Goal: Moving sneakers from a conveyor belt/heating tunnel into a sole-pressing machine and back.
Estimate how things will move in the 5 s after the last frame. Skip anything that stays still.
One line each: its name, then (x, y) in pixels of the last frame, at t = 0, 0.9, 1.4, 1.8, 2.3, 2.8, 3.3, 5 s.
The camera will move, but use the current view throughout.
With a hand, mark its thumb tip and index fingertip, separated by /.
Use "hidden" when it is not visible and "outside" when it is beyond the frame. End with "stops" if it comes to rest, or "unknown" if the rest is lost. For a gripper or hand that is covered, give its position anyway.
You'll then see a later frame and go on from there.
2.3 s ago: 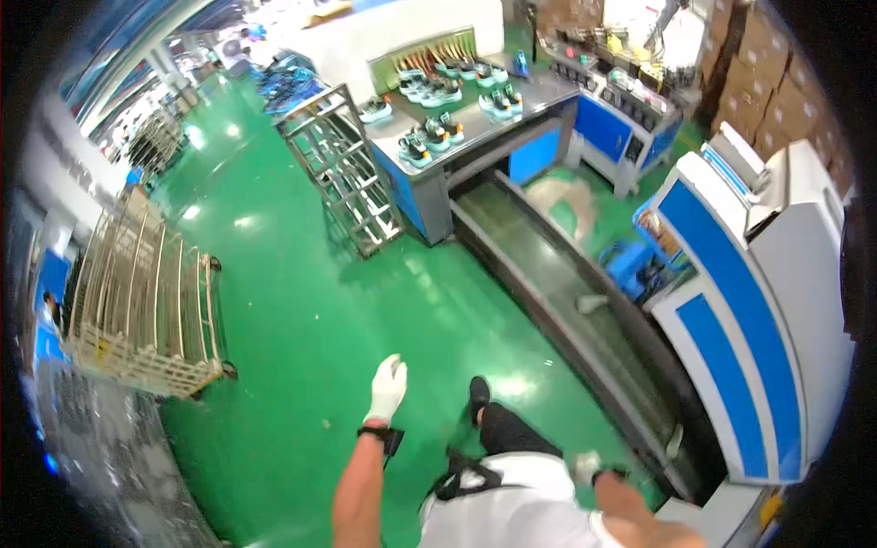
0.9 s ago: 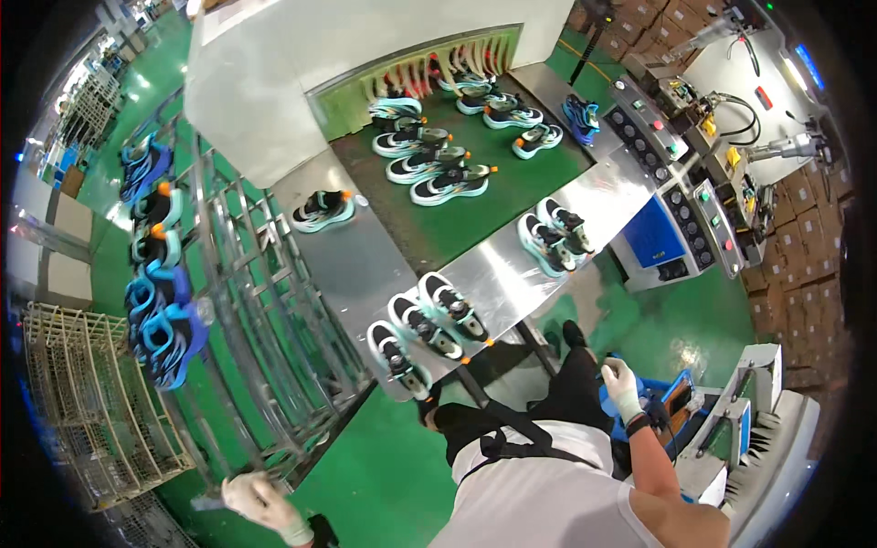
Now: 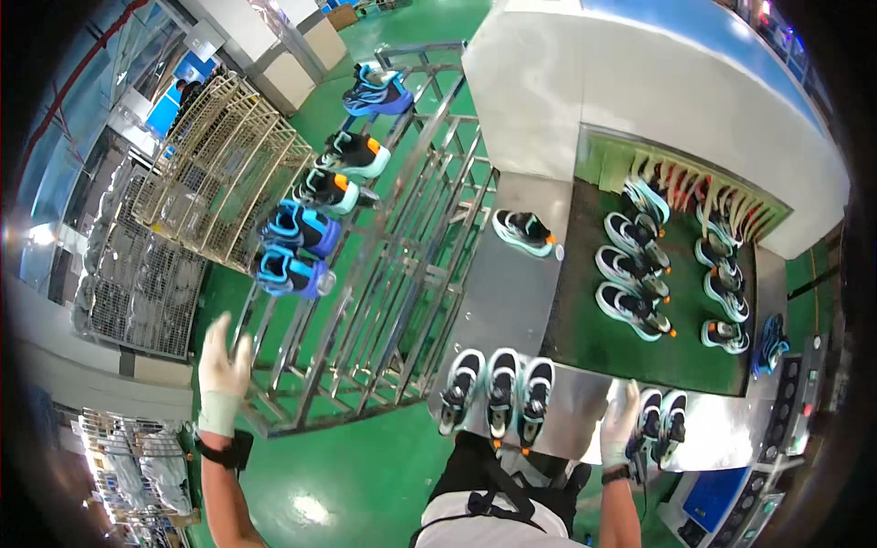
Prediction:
blue and purple sneaker: (377, 93) (380, 88) (549, 115) (764, 418) (726, 415) (716, 418) outside hidden
blue and purple sneaker: (770, 345) (770, 345) (770, 345) (771, 332) (729, 432) (721, 438) hidden hidden
black and mint sneaker: (633, 311) (633, 311) (633, 311) (633, 311) (633, 311) (633, 311) hidden (655, 318)
left hand: (247, 338)/(227, 311) (345, 76)/(349, 77) (395, 94)/(404, 71) (666, 392)/(688, 375) (710, 441)/(720, 437) (696, 447)/(699, 420) outside (636, 301)/(628, 298)
right hand: (618, 407)/(635, 388) (596, 404)/(612, 386) (641, 383)/(667, 367) (760, 349)/(773, 352) (716, 459)/(730, 456) (714, 453)/(719, 457) unknown

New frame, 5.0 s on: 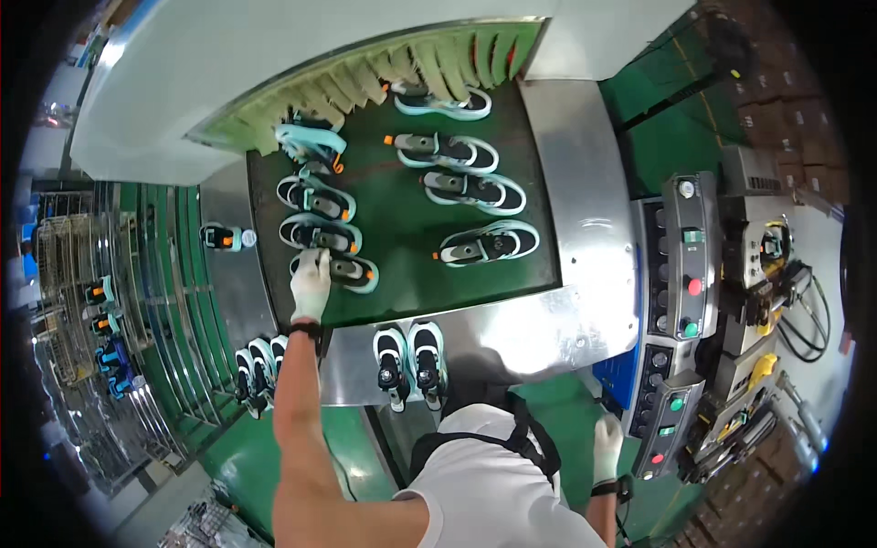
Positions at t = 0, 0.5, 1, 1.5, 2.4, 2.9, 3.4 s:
black and mint sneaker: (340, 271) (683, 377) (661, 500) (719, 458) (743, 416) stops
black and mint sneaker: hidden (762, 444) (737, 386) (736, 415) (591, 325) stops
black and mint sneaker: (486, 245) (486, 245) (486, 245) (486, 245) (486, 245) (507, 261) (710, 372)
left hand: (325, 255)/(321, 252) (665, 415)/(680, 407) (730, 396)/(741, 371) (737, 400)/(743, 383) (566, 351)/(566, 314) (509, 268)/(495, 248) (743, 337)/(759, 311)
right hand: (601, 422)/(605, 416) (634, 410)/(654, 397) (650, 512)/(651, 500) (720, 468)/(719, 458) (652, 393)/(686, 384) (612, 395)/(633, 382) (708, 393)/(699, 356)

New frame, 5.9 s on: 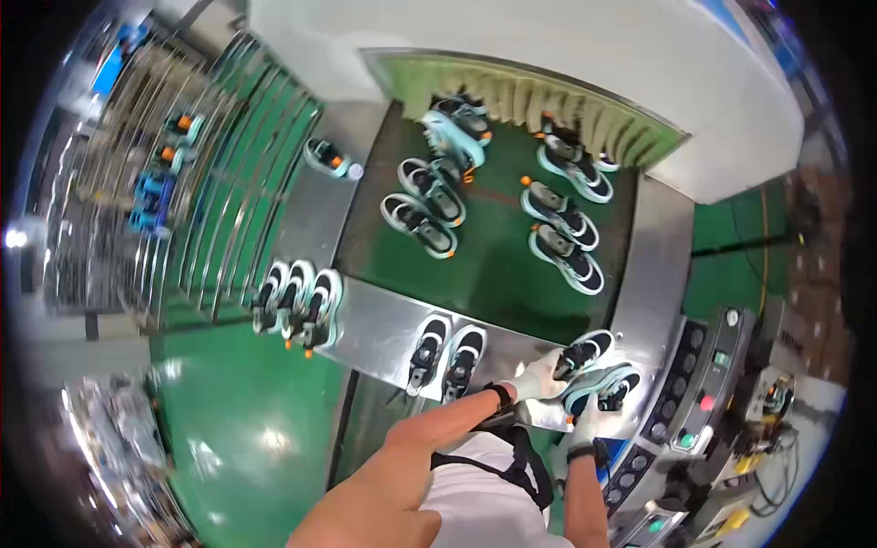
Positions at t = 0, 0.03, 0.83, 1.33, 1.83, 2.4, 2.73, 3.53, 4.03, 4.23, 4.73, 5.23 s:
black and mint sneaker: (603, 389) (609, 394) outside outside hidden hidden hidden outside stops
black and mint sneaker: (582, 355) (590, 356) outside outside hidden hidden hidden outside stops
black and mint sneaker: (418, 225) (418, 225) (418, 225) (418, 225) (418, 225) (437, 226) (505, 275) outside outside outside outside outside
left hand: (574, 386)/(576, 357) (571, 383)/(570, 355) outside outside (575, 420)/(575, 407) (434, 206)/(429, 200) (511, 268)/(508, 261) outside (634, 547)/(651, 544) (640, 533)/(658, 528) (647, 518)/(664, 509) outside
right hand: (613, 407)/(632, 408) (606, 403)/(629, 406) outside outside (523, 538)/(528, 537) (544, 500)/(547, 500) (562, 405)/(588, 391) outside outside outside outside outside

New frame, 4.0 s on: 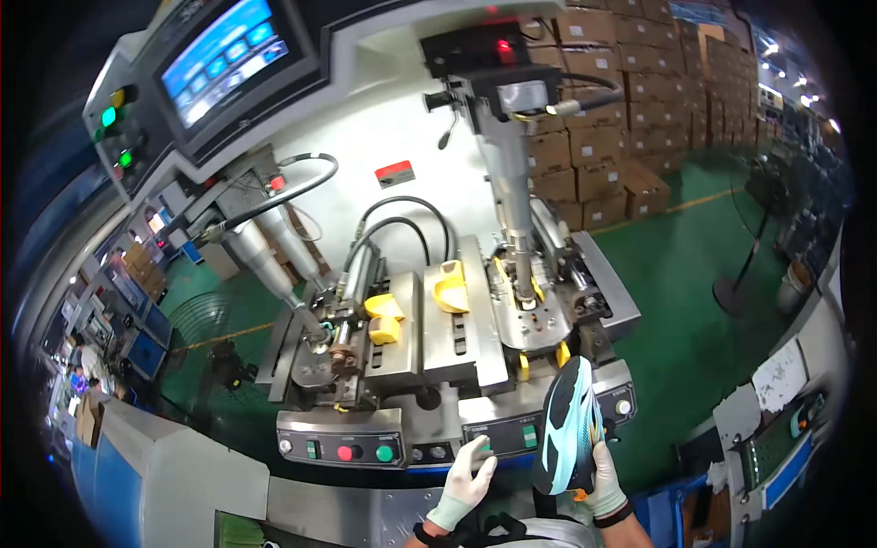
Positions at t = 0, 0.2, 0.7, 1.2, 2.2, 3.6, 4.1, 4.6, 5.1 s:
black and mint sneaker: (521, 281) (521, 281) (521, 281) (521, 281) (502, 345) (406, 533) stops
black and mint sneaker: hidden hidden hidden hidden hidden hidden (312, 356) (342, 349) (334, 357)
black and mint sneaker: (569, 427) (550, 437) (538, 458) (591, 421) (573, 361) hidden (519, 289) stops
black and mint sneaker: hidden hidden hidden hidden hidden outside (368, 544) (442, 433) (425, 406)
left hand: (493, 462)/(484, 438) (474, 472)/(464, 450) (456, 480)/(445, 461) (488, 391)/(476, 363) (479, 361)/(483, 355) outside (344, 532)/(347, 510) (342, 366)/(328, 358) (327, 359)/(329, 367)
right hand: (601, 444)/(576, 430) (581, 453)/(561, 438) (563, 468)/(546, 456) (599, 443)/(592, 425) (582, 380)/(582, 362) (511, 510)/(501, 479) (394, 521)/(387, 527) (478, 445)/(457, 429) (435, 417)/(434, 403)

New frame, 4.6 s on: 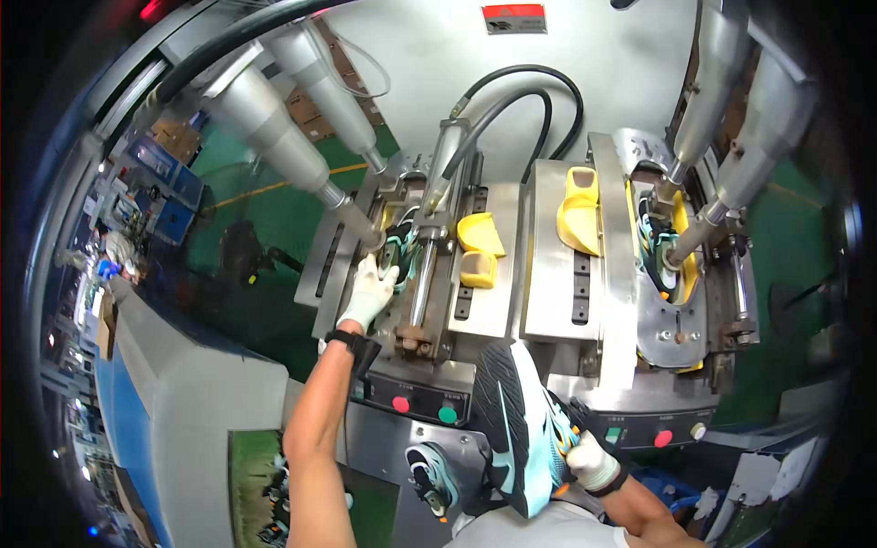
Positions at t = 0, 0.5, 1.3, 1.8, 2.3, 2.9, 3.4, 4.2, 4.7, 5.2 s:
black and mint sneaker: (434, 478) (434, 478) (434, 478) (434, 478) (431, 471) outside hidden hidden hidden hidden
black and mint sneaker: (399, 251) (387, 262) (389, 517) (396, 508) (402, 496) (678, 541) hidden hidden hidden hidden
black and mint sneaker: (523, 427) (517, 391) (435, 234) (398, 257) (398, 257) hidden hidden hidden hidden hidden
black and mint sneaker: outside outside outside outside hidden hidden hidden outside outside (521, 519)
left hand: (395, 270)/(377, 255) (376, 261)/(377, 268) (419, 537)/(392, 534) (418, 500)/(404, 506) (409, 499)/(416, 500) (670, 533)/(683, 512) unknown
right hand: (565, 462)/(538, 415) (527, 421)/(523, 381) (430, 245)/(423, 234) (490, 400)/(459, 368) (440, 487)/(446, 474) outside unknown

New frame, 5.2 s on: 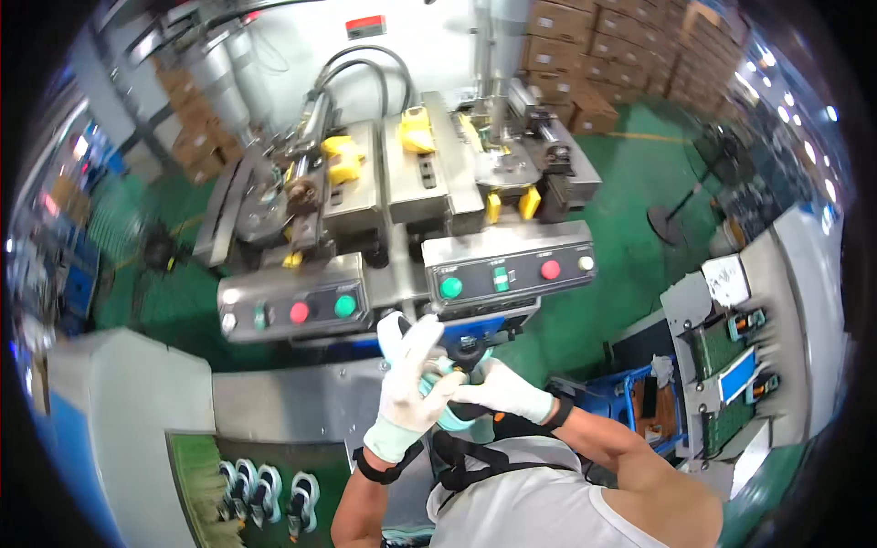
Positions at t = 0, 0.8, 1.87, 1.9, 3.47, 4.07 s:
black and mint sneaker: hidden (590, 95) (590, 95) (590, 95) (354, 427) (364, 418)
black and mint sneaker: (462, 384) (594, 261) (583, 236) (585, 236) (481, 169) (501, 159)
left hand: (456, 377)/(438, 330) (478, 273)/(468, 247) (485, 176)/(468, 162) (482, 171)/(465, 159) (373, 431)/(356, 425) (339, 490)/(316, 483)
right hand: (452, 394)/(446, 364) (597, 289)/(577, 280) (583, 266)/(573, 255) (582, 267)/(573, 255) (488, 163)/(488, 163) (477, 311)/(457, 275)

